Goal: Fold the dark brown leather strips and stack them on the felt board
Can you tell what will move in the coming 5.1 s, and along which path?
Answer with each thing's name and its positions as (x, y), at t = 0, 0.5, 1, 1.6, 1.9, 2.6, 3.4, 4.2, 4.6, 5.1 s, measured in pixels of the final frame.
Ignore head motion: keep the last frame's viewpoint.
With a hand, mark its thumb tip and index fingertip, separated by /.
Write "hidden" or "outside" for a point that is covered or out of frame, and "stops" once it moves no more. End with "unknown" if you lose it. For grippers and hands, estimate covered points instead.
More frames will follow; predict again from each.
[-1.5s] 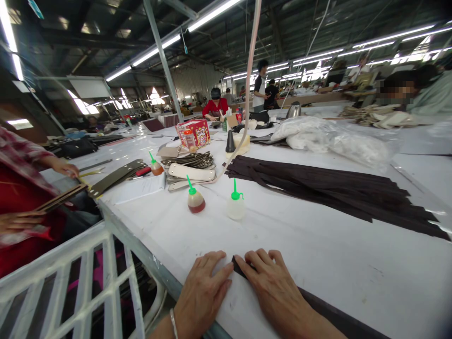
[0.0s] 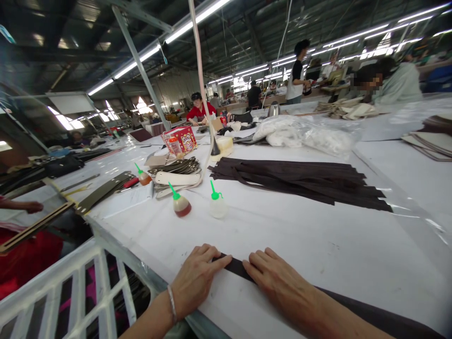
dark brown leather strip: (321, 295) (339, 304) (363, 316) (403, 338) outside outside outside outside outside outside
left hand: (214, 268)/(234, 259) (215, 268)/(238, 262) (247, 281)/(263, 273) (243, 282)/(266, 271) (279, 290)/(299, 281) (293, 309)/(327, 298) (305, 311)/(344, 311) outside outside outside
right hand: (256, 273)/(246, 271) (272, 280)/(262, 282) (276, 283)/(268, 284) (321, 305)/(314, 309) (326, 306)/(315, 307) outside outside outside outside outside

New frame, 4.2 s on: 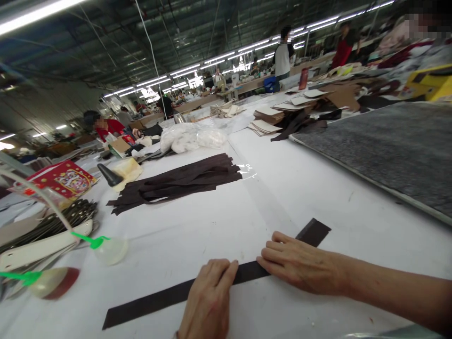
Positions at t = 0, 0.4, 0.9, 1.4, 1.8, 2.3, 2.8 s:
dark brown leather strip: (232, 276) (218, 280) (218, 281) (225, 279) (231, 278) (240, 277) (250, 276)
left hand: (220, 285)/(238, 266) (242, 287)/(259, 261) (242, 282)/(269, 258) (257, 277)/(281, 256) (260, 273)/(289, 254) (277, 270)/(302, 252) (291, 270)/(312, 253)
right hand: (271, 265)/(269, 271) (283, 262)/(279, 265) (301, 259)/(288, 257) (319, 258)/(305, 256) (334, 257)/(316, 254) (352, 257)/(330, 252) (381, 254)/(355, 250)

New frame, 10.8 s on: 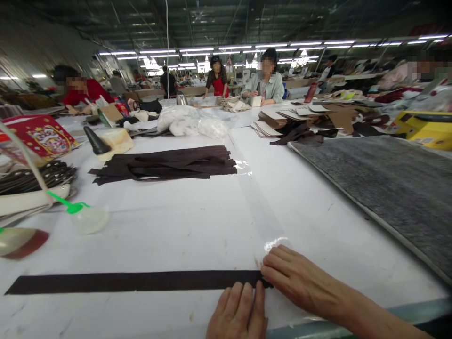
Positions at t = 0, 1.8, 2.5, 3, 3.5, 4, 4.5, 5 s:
dark brown leather strip: (147, 281) (144, 280) (172, 281) (168, 282) (176, 283) (177, 283) (187, 286) (193, 287)
left hand: (259, 306)/(261, 287) (234, 293)/(245, 284) (220, 284)/(233, 270) (220, 285)/(232, 269) (217, 285)/(237, 270) (222, 283)/(245, 270) (237, 286)/(248, 273) (246, 286)/(256, 268)
right hand: (267, 277)/(269, 285) (265, 274)/(255, 269) (267, 266)/(258, 260) (269, 268)/(263, 277) (267, 272)/(265, 278) (266, 277)/(268, 281) (273, 274)/(269, 276) (275, 274)/(271, 275)

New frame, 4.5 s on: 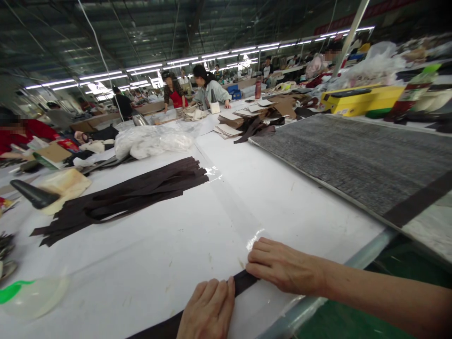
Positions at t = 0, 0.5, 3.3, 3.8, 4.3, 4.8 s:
dark brown leather strip: (169, 329) (177, 326) hidden hidden (147, 200) (142, 202)
left hand: (224, 301)/(233, 281) (231, 297)/(240, 273) unknown

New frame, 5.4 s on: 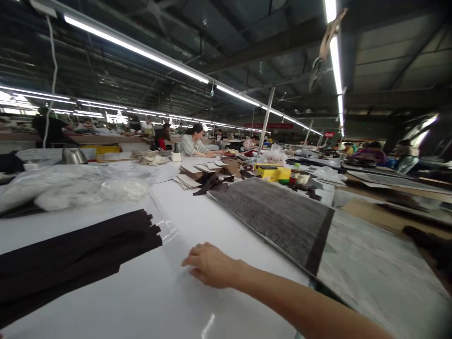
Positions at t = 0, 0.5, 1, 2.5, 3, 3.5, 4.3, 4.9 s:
dark brown leather strip: (322, 238) (322, 238) (330, 231) hidden hidden outside outside outside
right hand: (192, 271)/(183, 264) (321, 266)/(309, 264) (319, 261)/(316, 267) unknown

